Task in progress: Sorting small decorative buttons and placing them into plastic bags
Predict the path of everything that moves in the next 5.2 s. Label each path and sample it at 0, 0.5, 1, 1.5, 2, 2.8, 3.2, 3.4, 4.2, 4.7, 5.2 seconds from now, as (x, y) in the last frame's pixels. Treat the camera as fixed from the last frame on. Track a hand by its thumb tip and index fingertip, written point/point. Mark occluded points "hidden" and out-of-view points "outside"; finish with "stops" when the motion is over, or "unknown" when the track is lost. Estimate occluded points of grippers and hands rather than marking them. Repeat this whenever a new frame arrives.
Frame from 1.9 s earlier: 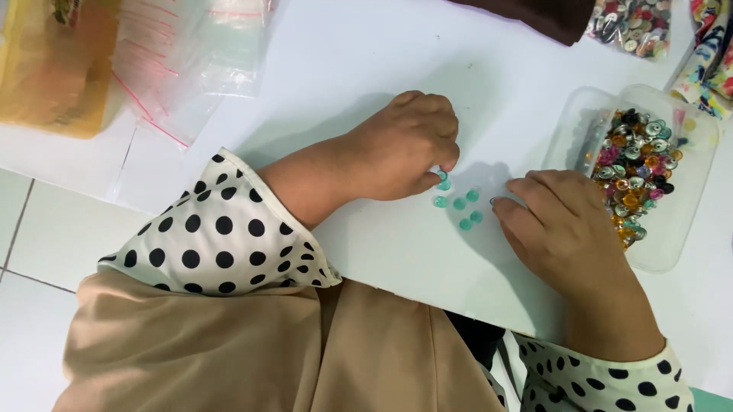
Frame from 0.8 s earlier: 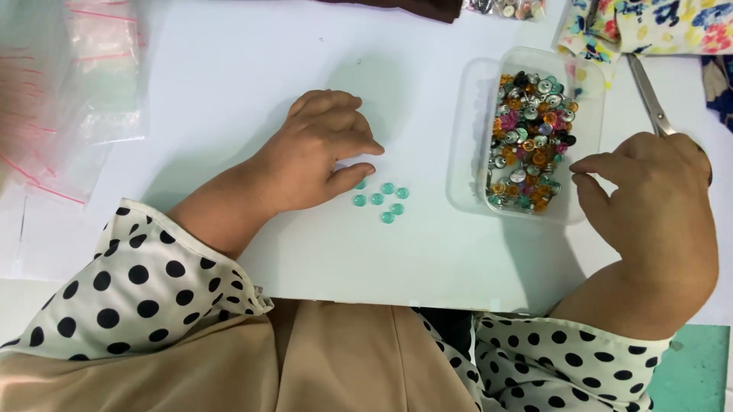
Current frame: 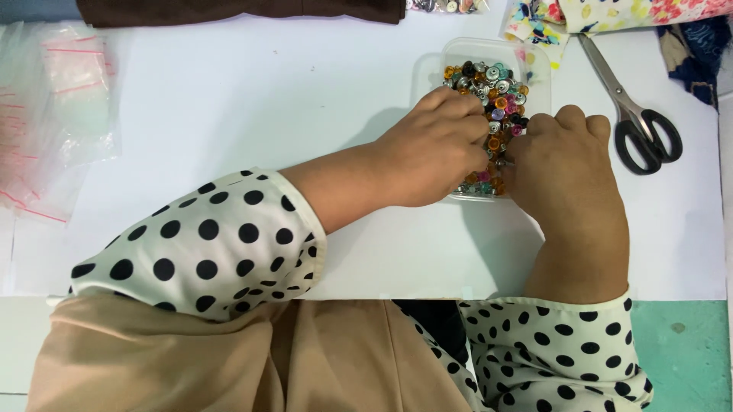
teal button: hidden hidden hidden hidden hidden (568, 82) (467, 121) (417, 140) (332, 174) (332, 173) (340, 179)
teal button: hidden hidden hidden hidden hidden hidden (321, 177) (298, 158) (296, 173) stops
left hand: (462, 159)/(468, 170) (460, 143)/(465, 151) (473, 144)/(476, 155) (461, 135)/(474, 138) (471, 142)/(479, 145) (492, 118)/(493, 132) (320, 178)/(321, 173) (300, 163)/(304, 157) (292, 162)/(283, 176) (314, 210)/(304, 167) (322, 197)/(319, 171)
right hand: (514, 161)/(522, 160) (526, 152)/(518, 156) (539, 156)/(525, 158) (527, 149)/(521, 142) (519, 152)/(515, 165) (581, 89)/(585, 82) unknown

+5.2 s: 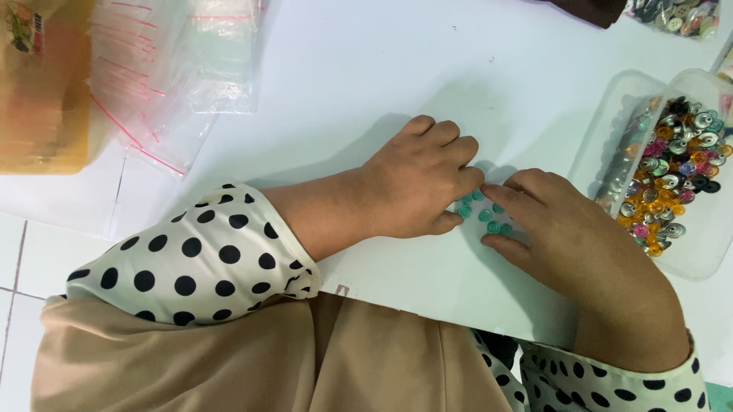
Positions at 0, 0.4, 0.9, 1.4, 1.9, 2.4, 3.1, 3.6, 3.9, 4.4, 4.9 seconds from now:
small clear zip bag with red seal: hidden hidden hidden hidden hidden hidden hidden hidden hidden (107, 202) (112, 225)
teal button: (494, 228) (490, 223) (473, 224) stops
teal button: (506, 230) (503, 221) (491, 225) stops
teal button: hidden hidden hidden hidden (467, 193) (454, 205) stops
teal button: hidden hidden hidden hidden hidden (457, 199) (458, 233) stops
left hand: (455, 212)/(462, 185) (463, 222)/(467, 186) (454, 205)/(456, 187) (461, 198)/(454, 188) (441, 201)/(446, 180) (436, 208)/(441, 178) (427, 205)/(451, 164) (383, 250)/(393, 210) (366, 295)/(373, 260) (252, 326)/(261, 284) (200, 261)/(168, 231)
right hand: (494, 244)/(490, 190) (501, 230)/(499, 209) (489, 233)/(484, 198) (504, 212)/(493, 196) (516, 196)/(499, 183) (514, 198)/(495, 184) (526, 183)/(490, 172) outside/(477, 397) outside outside (194, 216)/(162, 190)

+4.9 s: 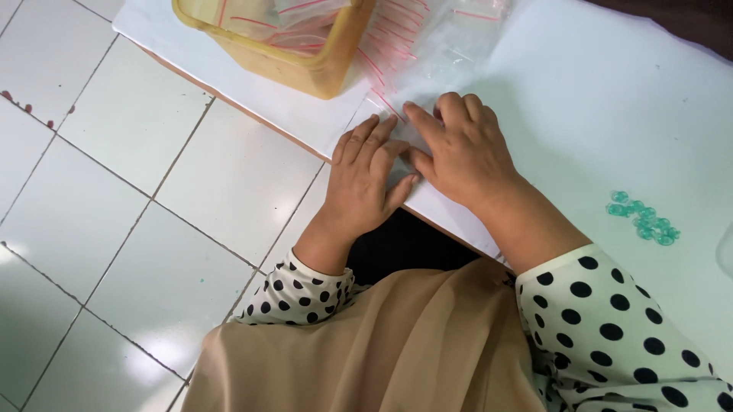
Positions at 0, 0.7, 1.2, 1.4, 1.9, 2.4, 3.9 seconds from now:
small clear zip bag with red seal: (392, 118) (452, 145) outside outside outside outside (726, 122)
left hand: (418, 176)/(404, 144) (421, 178)/(430, 157) (638, 142)/(714, 88) (714, 126)/outside (674, 118)/(678, 113) (685, 123)/(683, 113) (644, 173)/(703, 114)
right hand: (415, 142)/(412, 111) (439, 184)/(448, 181) outside/(722, 141) outside (715, 134)/outside (699, 138)/(707, 125) (703, 149)/(664, 135)

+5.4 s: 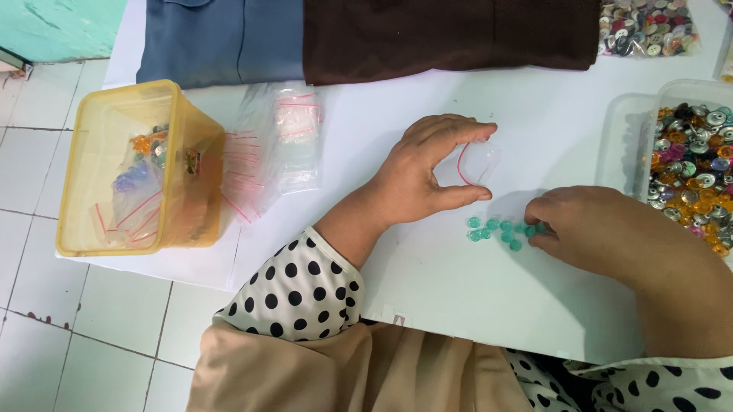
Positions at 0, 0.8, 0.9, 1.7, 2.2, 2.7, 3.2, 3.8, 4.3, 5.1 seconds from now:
small clear zip bag with red seal: (473, 164) (488, 200) (476, 178) (481, 178) (442, 133) (471, 161) (488, 187) (477, 187) (490, 191) (472, 173)
teal button: (515, 245) (515, 245) (515, 245) (515, 245) (515, 245) (515, 245) (515, 245) (512, 244) (547, 193) hidden
teal button: (530, 231) (530, 231) (530, 231) (547, 183) hidden hidden hidden hidden hidden hidden
left hand: (488, 197)/(489, 134) (507, 230)/(517, 170) (497, 210)/(498, 146) (495, 214)/(502, 142) (464, 171)/(460, 108) (484, 198)/(487, 128) (498, 217)/(508, 150) (485, 217)/(497, 150) (500, 228)/(513, 160) (489, 211)/(495, 141)
right hand: (535, 244)/(544, 237) (528, 198)/(525, 180) (534, 197)/(528, 191) (542, 191)/(549, 177) (531, 232)/(522, 221) (528, 236)/(531, 233) (533, 201)/(537, 175) (512, 259)/(510, 246) (538, 208)/(547, 201) (511, 240)/(504, 226)

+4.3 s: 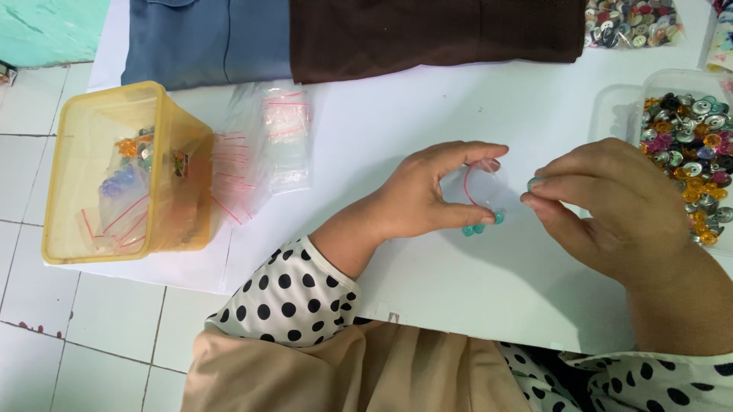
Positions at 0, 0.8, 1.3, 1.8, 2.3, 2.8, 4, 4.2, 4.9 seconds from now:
small clear zip bag with red seal: (479, 184) (460, 166) (484, 197) (470, 186) (462, 166) (442, 133) (477, 179) (459, 154) (474, 172)
teal button: (483, 219) (483, 219) (491, 210) (500, 199) (511, 188) hidden hidden hidden hidden
teal button: hidden (497, 220) (509, 189) hidden hidden hidden hidden hidden hidden
left hand: (489, 221)/(501, 152) (478, 204)/(482, 133) (491, 232)/(507, 168) (479, 219)/(496, 154) (477, 201)/(485, 135) (469, 169)/(462, 105) (494, 211)/(504, 149) (474, 183)/(475, 116) (493, 202)/(497, 129)
right hand: (526, 199)/(535, 192) (502, 232)/(494, 219) (516, 198)/(520, 176) (495, 230)/(480, 217) (516, 198)/(511, 184) (510, 198)/(510, 187) (519, 192)/(525, 173) (495, 226)/(492, 216) (503, 231)/(495, 244)

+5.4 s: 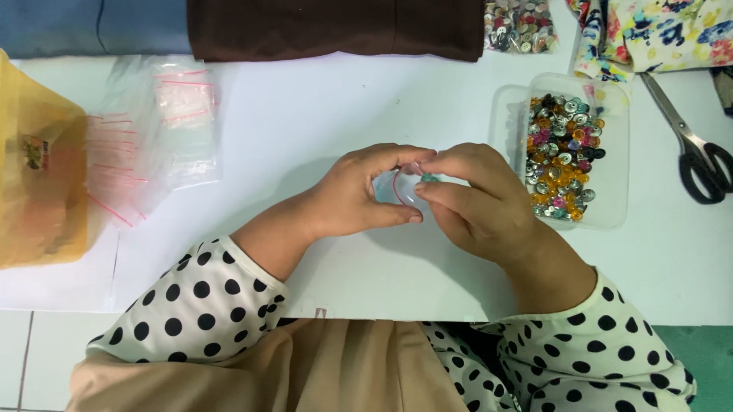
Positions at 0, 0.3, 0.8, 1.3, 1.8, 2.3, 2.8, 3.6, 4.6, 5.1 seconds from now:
small clear zip bag with red seal: (401, 187) (378, 136) (414, 173) (421, 158) (425, 156) (428, 135) (424, 139) (425, 151) (424, 133) (425, 136)
left hand: (419, 217)/(428, 156) (404, 176)/(397, 108) (430, 206)/(416, 134) (409, 177)/(407, 173) (414, 188)/(413, 153) (405, 179)/(401, 146) (406, 184)/(399, 158) (405, 185)/(399, 172) (407, 187)/(405, 156) (406, 190)/(405, 156)
right hand: (429, 185)/(421, 190) (440, 177)/(434, 177) (411, 186)/(422, 176) (432, 169)/(442, 168) (417, 177)/(425, 152) (412, 182)/(426, 156) (420, 183)/(440, 158) (430, 173)/(436, 154) (422, 180)/(436, 147) (418, 186)/(428, 146)

